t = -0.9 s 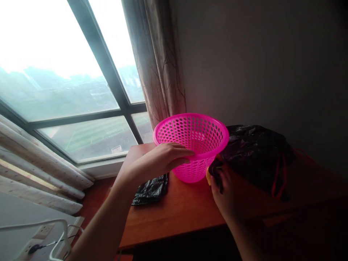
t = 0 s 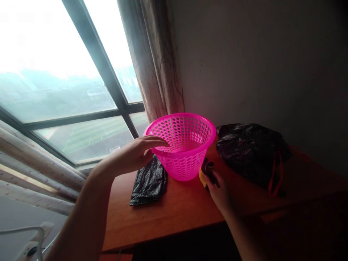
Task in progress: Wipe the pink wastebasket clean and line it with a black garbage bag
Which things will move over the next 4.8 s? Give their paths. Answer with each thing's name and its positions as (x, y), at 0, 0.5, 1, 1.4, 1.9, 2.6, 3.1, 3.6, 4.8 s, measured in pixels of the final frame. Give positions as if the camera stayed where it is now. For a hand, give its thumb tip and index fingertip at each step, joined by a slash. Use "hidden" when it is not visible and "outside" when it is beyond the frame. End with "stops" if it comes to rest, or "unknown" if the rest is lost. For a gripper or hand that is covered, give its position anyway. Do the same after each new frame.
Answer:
pink plastic wastebasket: (181, 146) (180, 144) (180, 145) (186, 145) (186, 146) (185, 145) (186, 145) (187, 144) (190, 147)
yellow and dark cleaning cloth: (206, 173) (212, 156) (207, 164) (212, 167) (218, 157) (211, 162) (210, 166) (216, 153) hidden
left hand: (154, 150)/(171, 148) (206, 152)/(205, 144) (204, 152)/(206, 146) (208, 157)/(212, 154) (188, 164)/(200, 157) (158, 152)/(173, 152) (149, 144)/(162, 144) (174, 134)/(183, 127) (202, 163)/(208, 163)
right hand: (205, 175)/(205, 170) (215, 147)/(223, 137) (208, 157)/(206, 158) (214, 160)/(214, 157) (218, 146)/(218, 141) (212, 156)/(213, 150) (209, 162)/(210, 159) (218, 147)/(219, 142) unknown

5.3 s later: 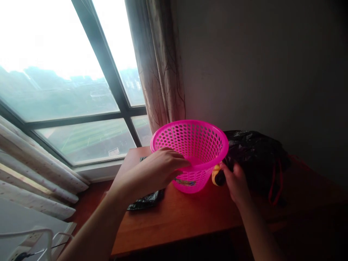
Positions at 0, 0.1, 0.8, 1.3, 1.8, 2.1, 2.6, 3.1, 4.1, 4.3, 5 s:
yellow and dark cleaning cloth: (220, 174) (222, 171) (210, 181) (214, 169) (214, 175) (220, 168) (217, 183) (220, 186) (224, 193) (223, 191) (219, 190)
left hand: (185, 172)/(194, 175) (181, 172)/(189, 175) (149, 152)/(168, 149) (204, 167)/(205, 159) (193, 174)/(203, 167) (171, 168)/(186, 166) (166, 168)/(182, 165) (167, 169)/(180, 166) (172, 173)/(182, 166) stops
right hand: (220, 162)/(221, 158) (225, 157)/(225, 152) (211, 174)/(212, 170) (217, 159)/(218, 156) (214, 165)/(215, 161) (222, 154)/(222, 150) (218, 180)/(216, 176) unknown

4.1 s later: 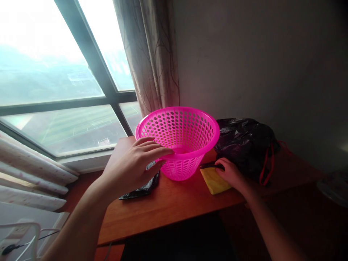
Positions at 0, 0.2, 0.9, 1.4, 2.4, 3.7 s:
yellow and dark cleaning cloth: (215, 178) (215, 176) (211, 176) (220, 171) stops
empty black garbage bag: (145, 186) (145, 186) (145, 186) (145, 186) (129, 196) (151, 211)
left hand: (165, 162)/(177, 155) (165, 162)/(177, 155) (163, 162)/(177, 153) (130, 183)/(135, 176) (126, 205)/(129, 198) (133, 217)/(138, 208)
right hand: (218, 168)/(215, 166) (220, 165)/(215, 163) (208, 178)/(208, 167) (207, 182)/(202, 176) (202, 188)/(197, 185) (172, 215)/(171, 211)

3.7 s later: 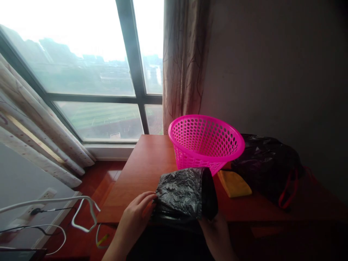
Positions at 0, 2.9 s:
empty black garbage bag: (185, 196) (202, 169)
right hand: (196, 207)/(192, 205) (206, 124)/(206, 119)

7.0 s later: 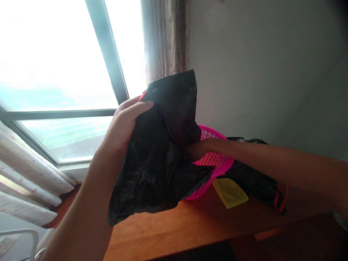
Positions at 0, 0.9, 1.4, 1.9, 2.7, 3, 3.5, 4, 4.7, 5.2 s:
empty black garbage bag: (159, 152) (168, 159) (168, 157) (186, 144) (198, 142) (192, 135) (195, 138) (193, 139) (198, 150) (192, 152)
left hand: (156, 105)/(159, 103) (176, 115)/(180, 115) unknown

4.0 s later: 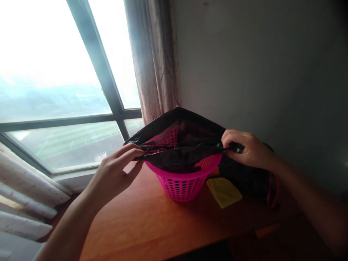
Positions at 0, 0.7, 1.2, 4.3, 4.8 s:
empty black garbage bag: (178, 141) (183, 152) (183, 155) (179, 163) (179, 161)
left hand: (141, 163)/(148, 158) (134, 160)/(140, 149) (163, 128)/(165, 125) (175, 174)/(158, 173) (174, 172)/(147, 178)
right hand: (226, 151)/(228, 152) (232, 143)/(226, 135) (185, 122)/(183, 119) unknown

